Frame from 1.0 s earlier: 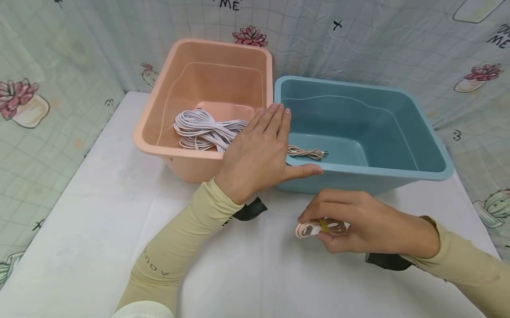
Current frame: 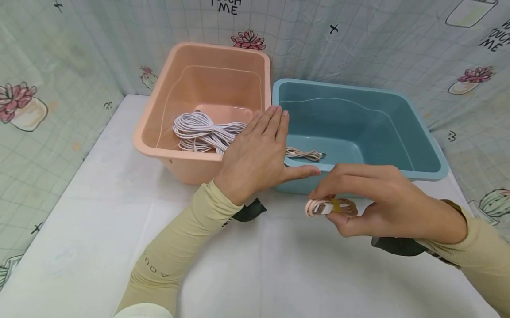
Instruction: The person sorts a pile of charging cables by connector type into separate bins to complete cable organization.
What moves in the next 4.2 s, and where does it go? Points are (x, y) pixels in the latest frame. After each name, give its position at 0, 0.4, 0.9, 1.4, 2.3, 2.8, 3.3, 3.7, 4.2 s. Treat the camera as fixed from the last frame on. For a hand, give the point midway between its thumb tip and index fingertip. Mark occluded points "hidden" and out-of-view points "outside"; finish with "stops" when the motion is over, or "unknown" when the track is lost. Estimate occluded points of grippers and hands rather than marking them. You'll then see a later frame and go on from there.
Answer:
coiled pink charging cable with yellow tie: (331, 208) (330, 191) (331, 164) (329, 138) (327, 104) (322, 92) (317, 99) (315, 106) (312, 128)
right hand: (321, 209) (328, 190) (331, 163) (330, 139) (327, 107) (323, 94) (317, 100) (314, 106) (318, 103)

